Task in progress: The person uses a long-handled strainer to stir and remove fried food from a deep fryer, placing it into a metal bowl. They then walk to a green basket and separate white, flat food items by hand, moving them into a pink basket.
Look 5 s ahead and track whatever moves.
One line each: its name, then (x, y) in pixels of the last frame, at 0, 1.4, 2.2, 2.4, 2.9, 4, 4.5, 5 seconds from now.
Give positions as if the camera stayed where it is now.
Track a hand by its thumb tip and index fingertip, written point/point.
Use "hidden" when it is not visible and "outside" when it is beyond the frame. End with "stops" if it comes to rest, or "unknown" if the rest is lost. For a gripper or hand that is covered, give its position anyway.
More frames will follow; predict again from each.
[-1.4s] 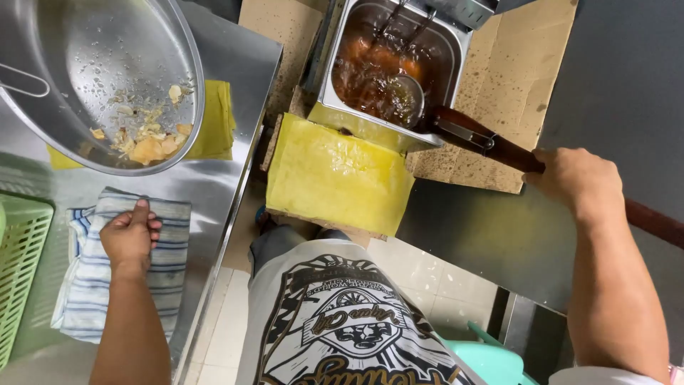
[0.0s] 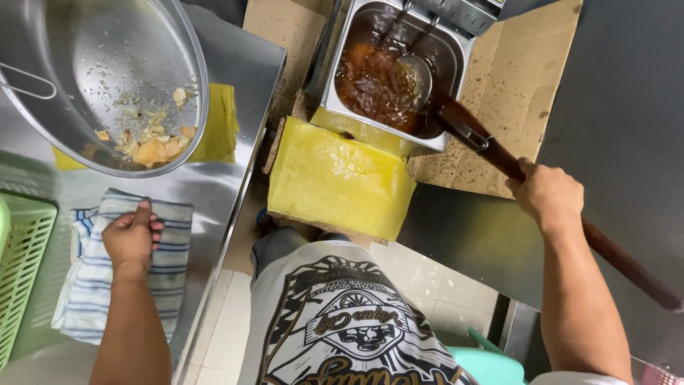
mesh strainer with long wooden handle: (492, 150) (523, 137) (460, 155) (456, 171) (478, 197) (456, 160) (443, 194) (437, 199)
right hand: (511, 181)/(520, 170) (559, 168)/(554, 149) (483, 187)/(482, 182) (478, 209)/(478, 195) (478, 242)/(489, 246) (472, 190)/(474, 198) (448, 233)/(452, 239) (435, 238)/(442, 249)

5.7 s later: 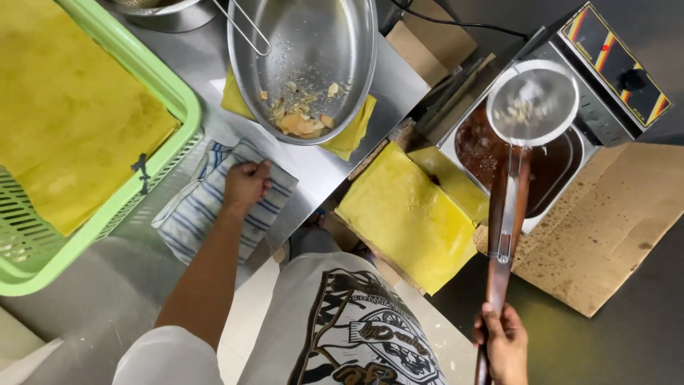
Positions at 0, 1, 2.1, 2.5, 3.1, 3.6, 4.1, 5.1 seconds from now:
mesh strainer with long wooden handle: (500, 259) (403, 181) (596, 243) (605, 263) (588, 219) (577, 223) (578, 258) (606, 237)
right hand: (486, 307)/(485, 315) (415, 242)/(426, 231) (606, 276)/(608, 276) (633, 295)/(631, 291) (599, 244)/(605, 237) (589, 249)/(596, 239) (601, 287)/(603, 276) (621, 265)/(626, 257)

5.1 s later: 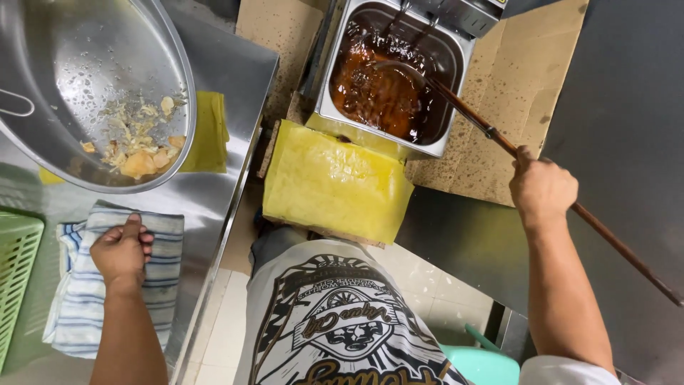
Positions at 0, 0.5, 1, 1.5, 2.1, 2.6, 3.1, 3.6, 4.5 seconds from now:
mesh strainer with long wooden handle: (499, 139) (504, 147) (461, 158) (449, 173) (511, 146) (492, 158) (451, 173) (441, 220) (415, 212)
right hand: (519, 162)/(522, 151) (521, 169)/(527, 169) (477, 175)/(476, 180) (466, 197)/(462, 195) (523, 170)/(535, 155) (514, 179)/(521, 173) (468, 202)/(466, 195) (439, 253)/(445, 262) (415, 246)/(418, 254)

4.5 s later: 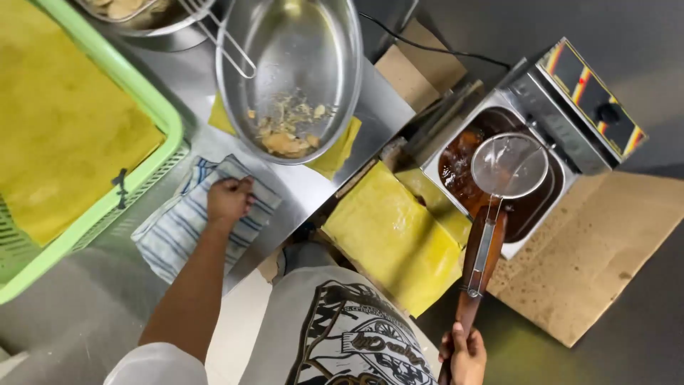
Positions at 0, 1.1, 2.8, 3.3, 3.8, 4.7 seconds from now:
mesh strainer with long wooden handle: (472, 293) (359, 188) (327, 146) stops
left hand: (250, 180)/(252, 194) (248, 185)/(250, 193) (243, 271)/(218, 243) (246, 278)/(222, 245) (237, 276)/(222, 244) (205, 231)/(201, 214)
right hand: (458, 324)/(457, 334) (366, 238)/(376, 216) (392, 371)/(391, 366) (392, 324)/(387, 329) (362, 342)/(360, 343) (241, 181)/(239, 171)

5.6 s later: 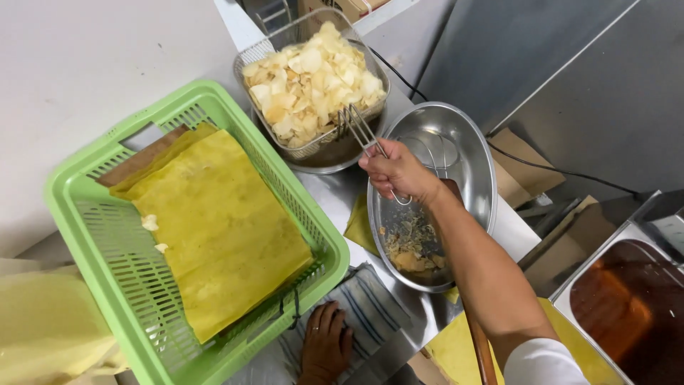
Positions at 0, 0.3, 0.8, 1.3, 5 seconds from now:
wire fry basket of chips: (314, 86) (369, 66) outside outside hidden
left hand: (349, 328)/(345, 313) (350, 327)/(346, 312) (361, 341)/(353, 326) (357, 343)/(350, 327) unknown
right hand: (362, 165)/(374, 163) (443, 190)/(454, 197) outside outside outside

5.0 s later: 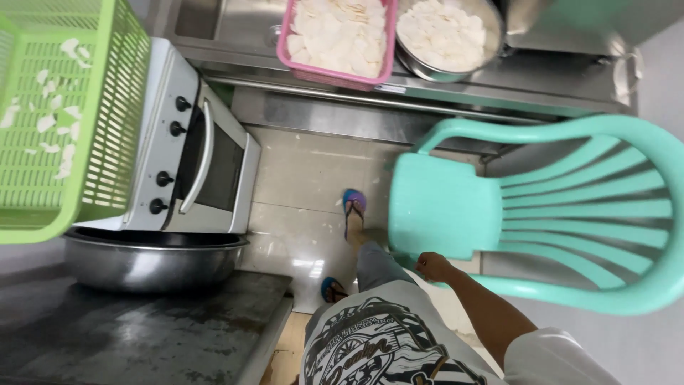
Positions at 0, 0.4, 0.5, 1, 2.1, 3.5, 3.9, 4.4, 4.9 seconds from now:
handful of white slices: hidden hidden hidden hidden (42, 98) (66, 127) (55, 123) (75, 133) (85, 140)
right hand: (417, 265)/(419, 266) (406, 174)/(403, 172) (401, 138)/(399, 138) (362, 69)/(359, 55) (71, 50)/(52, 50) (44, 96)/(49, 104) (33, 113)/(27, 115) (78, 122)/(78, 122) (67, 129)/(64, 128)

